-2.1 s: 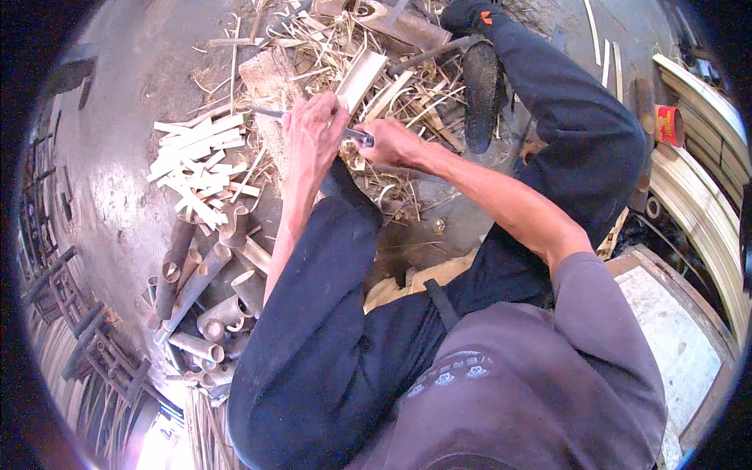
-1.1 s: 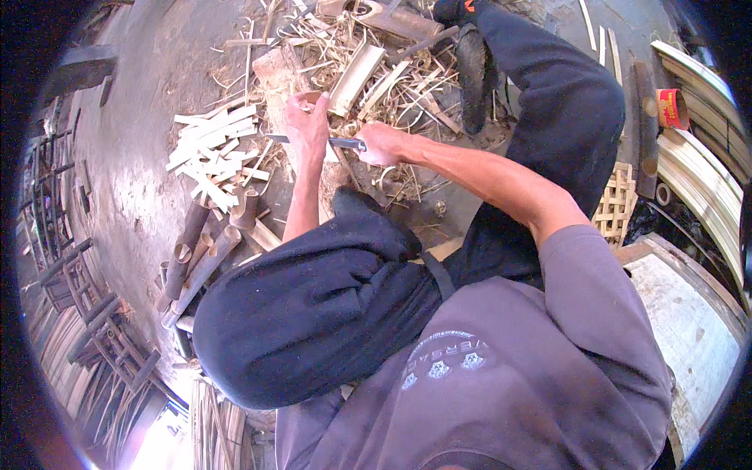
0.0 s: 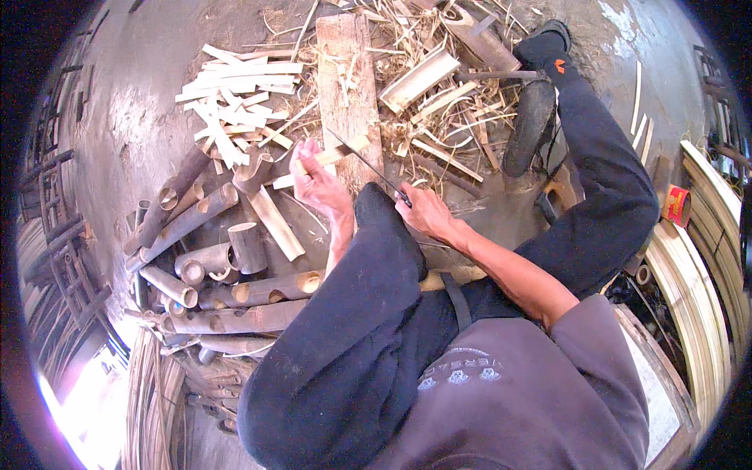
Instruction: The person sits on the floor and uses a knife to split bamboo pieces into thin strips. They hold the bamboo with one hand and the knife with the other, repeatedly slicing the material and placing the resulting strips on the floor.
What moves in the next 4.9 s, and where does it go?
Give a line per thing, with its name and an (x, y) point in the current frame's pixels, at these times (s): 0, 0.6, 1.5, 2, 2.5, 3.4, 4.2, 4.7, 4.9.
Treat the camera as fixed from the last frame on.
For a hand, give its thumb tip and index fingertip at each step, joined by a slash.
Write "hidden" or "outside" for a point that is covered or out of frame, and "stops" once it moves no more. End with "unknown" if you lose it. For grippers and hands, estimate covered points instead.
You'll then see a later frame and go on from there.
long knife with black handle: (378, 174) (369, 183) (389, 168) (388, 163) (379, 180) (392, 163) (374, 172) (387, 168) (388, 155)
short pale bamboo strip: (330, 155) (330, 166) (342, 166) (334, 162) (338, 172) hidden hidden hidden hidden
short pale bamboo strip: (294, 179) (294, 179) (294, 179) (294, 179) (294, 179) (307, 178) (334, 168) (298, 162) (322, 144)
left hand: (301, 155)/(302, 146) (310, 174)/(322, 179) (319, 169)/(323, 172) (304, 176)/(307, 169) (327, 184)/(327, 172) (296, 173)/(297, 181) (309, 167)/(330, 167) (308, 153)/(303, 147) (336, 144)/(329, 133)
right hand: (399, 202)/(403, 196) (388, 212)/(388, 203) (400, 191)/(403, 187) (406, 195)/(406, 191) (401, 203)/(402, 195) (415, 196)/(416, 191) (395, 205)/(398, 195) (407, 198)/(406, 188) (405, 187)/(398, 157)

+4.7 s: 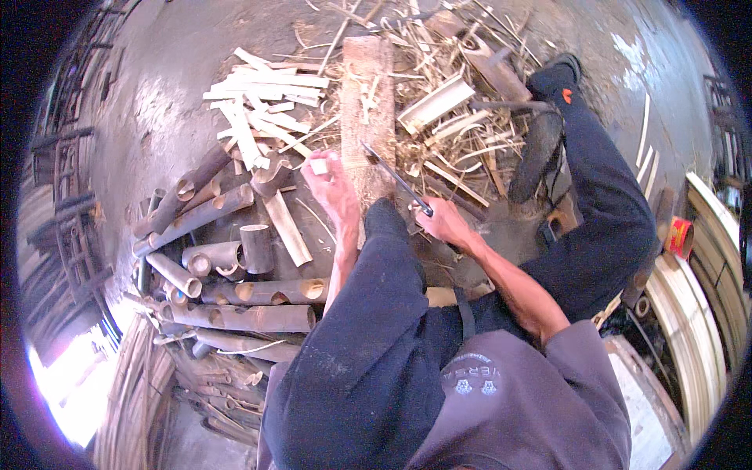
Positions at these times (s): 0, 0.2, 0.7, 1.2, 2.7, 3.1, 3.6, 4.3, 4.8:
long knife with black handle: (402, 183) (405, 170) (394, 156) (394, 158) (379, 139) (380, 137) (369, 144) (378, 141) (411, 126)
short pale bamboo strip: (320, 167) (342, 154) (383, 163) (387, 160) (385, 153) (385, 150) (375, 163) (390, 152) (416, 116)
left hand: (331, 159)/(326, 154) (358, 154)/(352, 143) (392, 169)/(384, 162) (394, 166)/(390, 154) (393, 165)/(386, 144) (395, 171)/(386, 148) (350, 200)/(331, 183) (358, 167)/(347, 153) (426, 115)/(419, 107)
right hand: (418, 214)/(418, 204) (417, 201)/(414, 173) (408, 173)/(393, 179) (411, 172)/(405, 201) (402, 179)/(394, 160) (403, 182)/(395, 161) (395, 183)/(389, 159) (397, 174)/(395, 160) (417, 156)/(414, 151)

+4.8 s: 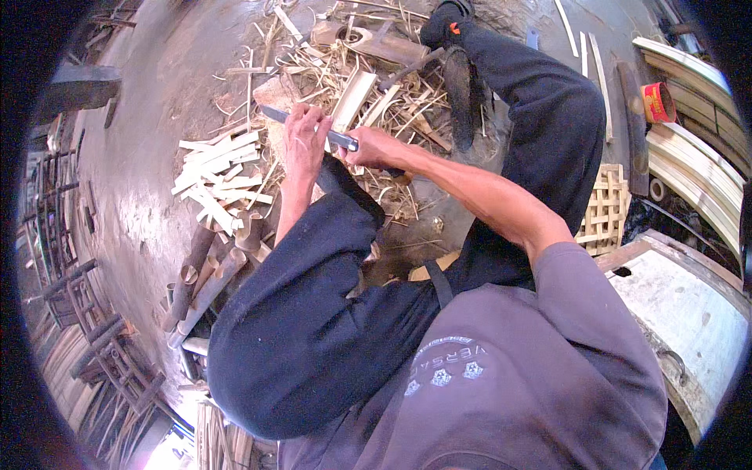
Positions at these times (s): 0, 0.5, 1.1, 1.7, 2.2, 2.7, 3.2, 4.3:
long knife with black handle: (329, 135) (333, 140) (336, 161) (336, 169) (365, 206) (335, 193) (343, 203) (367, 186)
short pale bamboo strip: (318, 126) (319, 127) (320, 128) (313, 133) (274, 181) (299, 199) (307, 199) (306, 194)
left hand: (331, 119)/(323, 116) (333, 121)/(327, 123) (334, 117)/(323, 119) (325, 123)/(316, 123) (248, 177)/(249, 181) (272, 219)/(279, 226) (292, 227)/(300, 231) (293, 211)/(293, 203)
right hand: (347, 157)/(344, 154) (355, 157)/(352, 156) (364, 172)/(364, 170) (364, 181)/(363, 178) (396, 210)/(393, 203) (371, 217)/(356, 193) (375, 225)/(364, 210) (385, 206)/(382, 195)

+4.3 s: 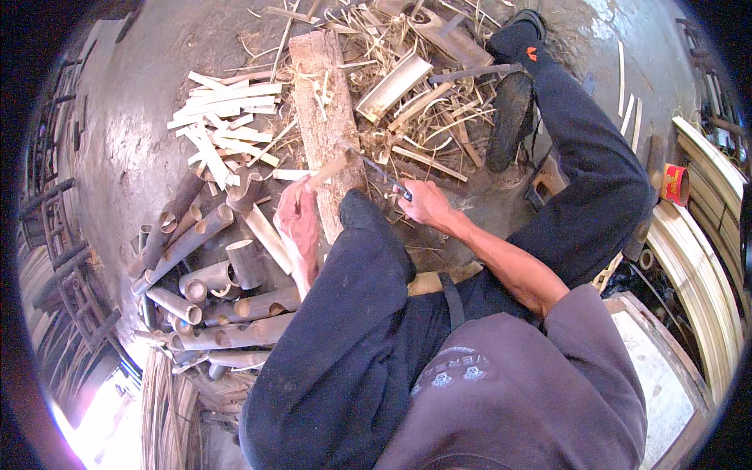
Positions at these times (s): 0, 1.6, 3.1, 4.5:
long knife with black handle: (385, 176) (384, 170) (388, 129) (355, 157)
short pale bamboo strip: (296, 175) (308, 175) (304, 152) (356, 159)
left hand: (307, 188)/(308, 178) (292, 169)/(292, 169) (305, 155)/(299, 135) (362, 169)/(353, 159)
right hand: (400, 203)/(398, 189) (420, 198)/(413, 187) (395, 164)/(395, 126) (372, 167)/(365, 183)

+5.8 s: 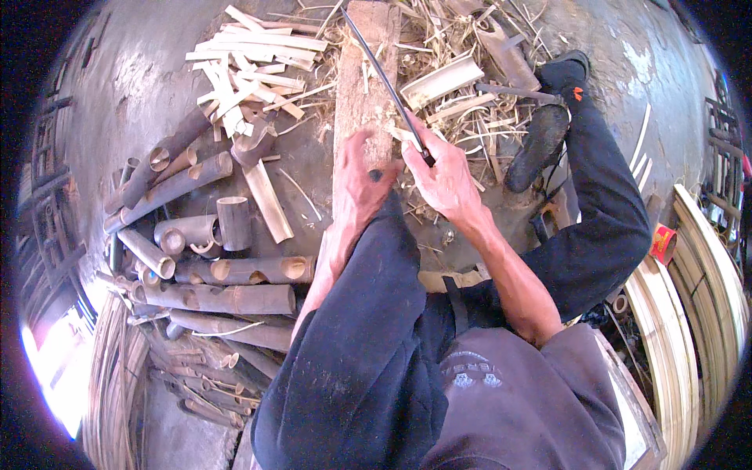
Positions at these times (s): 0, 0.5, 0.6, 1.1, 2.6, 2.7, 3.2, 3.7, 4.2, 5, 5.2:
long knife with black handle: (397, 102) (395, 130) (393, 128) (399, 131) (379, 110) (376, 110) (372, 107) (370, 108) (362, 109) (391, 107) (391, 104)
short pale bamboo strip: (402, 135) (377, 132) (381, 132) (388, 133) (386, 129) (383, 126) (372, 125) (382, 129) (373, 120) (392, 89) (399, 93)
left hand: (389, 157)/(375, 146) (383, 143)/(376, 133) (387, 147)/(378, 133) (392, 147)/(389, 129) (391, 138)/(385, 123) (389, 138)/(383, 121) (375, 159)/(340, 126) (344, 165)/(332, 151) (322, 154)/(322, 145) (414, 94)/(409, 84) (421, 91)/(410, 88)
right hand: (406, 149)/(408, 113) (413, 147)/(398, 152) (412, 146)/(398, 158) (417, 146)/(399, 148) (405, 159)/(396, 137) (404, 155)/(394, 133) (398, 149)/(388, 126) (395, 156)/(389, 135) (390, 152)/(388, 137) (397, 140)/(398, 131) (401, 138)/(396, 133)

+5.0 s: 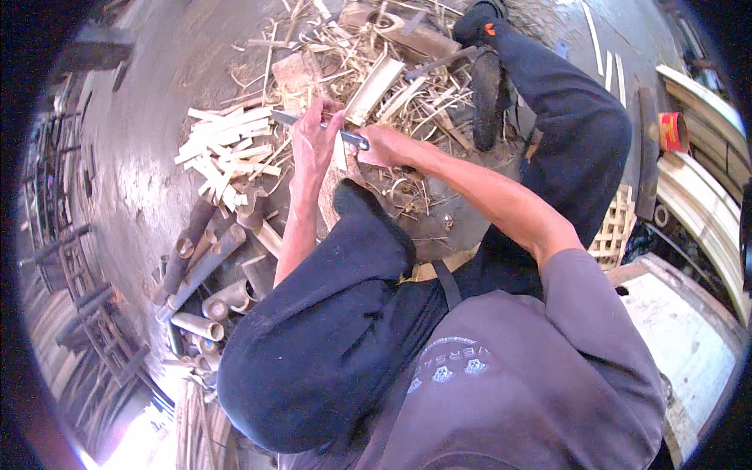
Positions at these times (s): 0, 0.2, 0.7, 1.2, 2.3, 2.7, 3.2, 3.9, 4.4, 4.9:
long knife with black handle: (338, 134) (341, 132) (343, 134) (332, 142) (344, 164) (345, 174) (363, 194) (344, 214) (358, 190) (364, 184)
short pale bamboo strip: (327, 120) (332, 120) (329, 116) (326, 113) (328, 142) (246, 160) (302, 189) (320, 194) (312, 206) (314, 200)
left hand: (340, 115)/(333, 110) (346, 110)/(339, 112) (342, 110)/(335, 116) (338, 107)/(327, 101) (335, 113)/(326, 112) (258, 146)/(244, 155) (261, 206)/(266, 199) (299, 217)/(309, 210) (298, 213)/(308, 206) (297, 210)/(305, 203)
right hand: (356, 158)/(355, 150) (362, 155)/(358, 153) (359, 161)/(360, 158) (355, 158)/(359, 158) (367, 179)/(369, 176) (375, 183)/(379, 180) (390, 213)/(386, 200) (382, 222)/(371, 207) (383, 211)/(380, 200) (390, 204)/(388, 194)

